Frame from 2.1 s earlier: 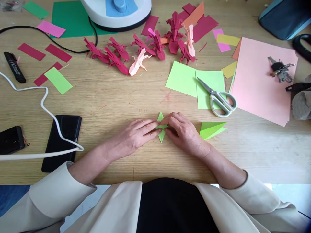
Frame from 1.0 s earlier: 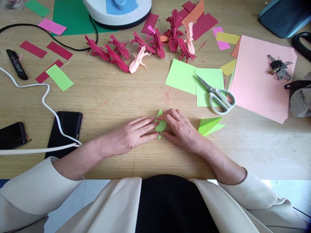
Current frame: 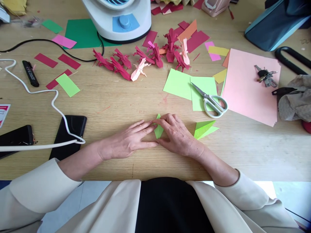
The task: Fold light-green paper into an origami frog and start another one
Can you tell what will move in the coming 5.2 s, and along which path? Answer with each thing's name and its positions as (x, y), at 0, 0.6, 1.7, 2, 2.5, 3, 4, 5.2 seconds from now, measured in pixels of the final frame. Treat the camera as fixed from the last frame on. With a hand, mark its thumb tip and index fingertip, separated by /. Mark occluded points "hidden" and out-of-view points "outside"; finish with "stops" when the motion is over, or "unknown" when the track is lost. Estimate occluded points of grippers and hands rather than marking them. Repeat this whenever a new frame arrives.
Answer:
small light-green origami paper: (158, 128) (163, 127) (164, 125) (162, 124) (167, 122) (163, 126) (160, 127) (160, 126)
left hand: (138, 141)/(157, 145) (160, 125)/(159, 125) (165, 122)/(169, 114) (164, 120)/(165, 115) (165, 127)/(167, 123) (159, 127)/(160, 130) (153, 133)/(158, 129) (159, 131)/(159, 134)
right hand: (159, 139)/(153, 124) (168, 124)/(167, 113) (168, 122)/(168, 123) (168, 122)/(169, 120) (171, 118)/(172, 120) (167, 130)/(165, 129) (166, 130)/(166, 136) (164, 130)/(163, 133)

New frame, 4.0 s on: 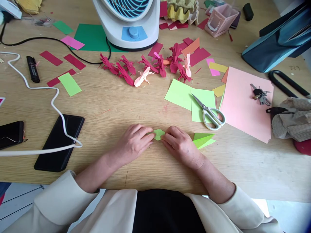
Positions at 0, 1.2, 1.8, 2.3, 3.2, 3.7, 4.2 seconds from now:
left hand: (151, 140)/(156, 137) (158, 138)/(157, 141) stops
right hand: (164, 138)/(164, 145) (163, 138)/(162, 141) (165, 137)/(166, 140) (170, 139)/(168, 138) (170, 137)/(171, 140) (174, 138)/(174, 140) (169, 138)/(165, 142)

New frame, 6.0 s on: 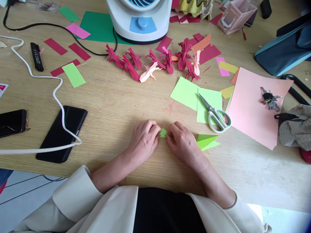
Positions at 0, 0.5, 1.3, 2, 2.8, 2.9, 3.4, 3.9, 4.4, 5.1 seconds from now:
small light-green origami paper: (163, 133) (163, 133) (163, 133) (165, 134) (162, 133) (162, 133) (161, 132) (159, 133) (162, 135) (174, 134)
left hand: (157, 135)/(159, 134) (156, 147)/(165, 138) (157, 150)/(166, 138) (158, 150)/(165, 138) (156, 150)/(162, 137) (155, 150)/(160, 138) (153, 150)/(159, 138) (149, 140)/(154, 130) (156, 136)/(156, 134) (174, 135)/(167, 138)
right hand: (171, 135)/(169, 138) (173, 135)/(169, 137) (177, 147)/(168, 139) (184, 145)/(176, 145) (171, 145)/(161, 138) (171, 145)/(161, 138) (168, 146)/(161, 140) (167, 145)/(161, 139) (170, 141)/(164, 132) (172, 140)/(177, 142)

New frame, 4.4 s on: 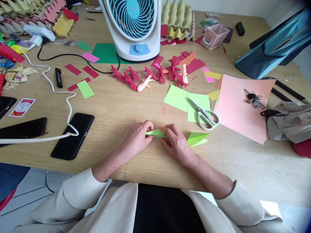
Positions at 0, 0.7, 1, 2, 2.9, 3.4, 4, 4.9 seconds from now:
small light-green origami paper: (156, 133) (166, 131) (167, 131) (167, 132) (166, 133) (166, 133) (166, 133) (173, 131)
left hand: (152, 136)/(152, 133) (166, 132)/(160, 134) (164, 129)/(160, 135) (165, 128)/(163, 134) (166, 130)/(159, 132) (166, 130)/(161, 130) (159, 121)/(156, 126) (168, 136)/(163, 140)
right hand: (164, 139)/(158, 130) (164, 136)/(169, 138) (164, 137)/(170, 138) (163, 137)/(171, 139) (164, 138)/(171, 140) (164, 138)/(170, 140) (164, 139)/(170, 141) (167, 134)/(172, 136)

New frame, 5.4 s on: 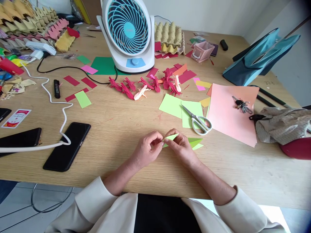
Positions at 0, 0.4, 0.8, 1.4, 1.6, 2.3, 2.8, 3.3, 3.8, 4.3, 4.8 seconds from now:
small light-green origami paper: (169, 139) (168, 141) (163, 142) (165, 140) (164, 140) (163, 142) (160, 142) stops
left hand: (164, 141)/(160, 146) (162, 141)/(160, 147) (162, 139)/(159, 143) (158, 134)/(160, 137) (161, 138)/(159, 141) (156, 139)/(157, 139) (155, 142)/(159, 143) (151, 152)/(160, 145) (153, 149)/(158, 148) (158, 143)/(157, 147) (156, 144)/(156, 147)
right hand: (164, 139)/(168, 141) (165, 139)/(167, 141) (165, 138)/(167, 140) (168, 135)/(171, 138) (167, 135)/(171, 138) (161, 147)/(162, 140) (161, 146)/(163, 147) (164, 147)/(165, 152) (163, 145)/(162, 149) stops

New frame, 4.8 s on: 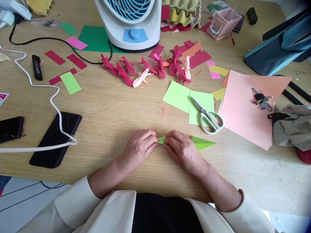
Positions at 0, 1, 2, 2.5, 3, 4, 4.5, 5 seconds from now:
left hand: (157, 142)/(157, 145) (153, 140)/(154, 143) (163, 143)/(162, 146) (162, 142)/(161, 145) (158, 140)/(158, 144) (152, 140)/(153, 142) (149, 139)/(150, 142) (153, 151)/(161, 140)
right hand: (166, 143)/(164, 146) (167, 141)/(166, 144) (169, 144)/(168, 144) (169, 142)/(168, 146) (165, 141)/(167, 143) (167, 140)/(167, 143) (167, 140)/(165, 141) (167, 140)/(164, 140)

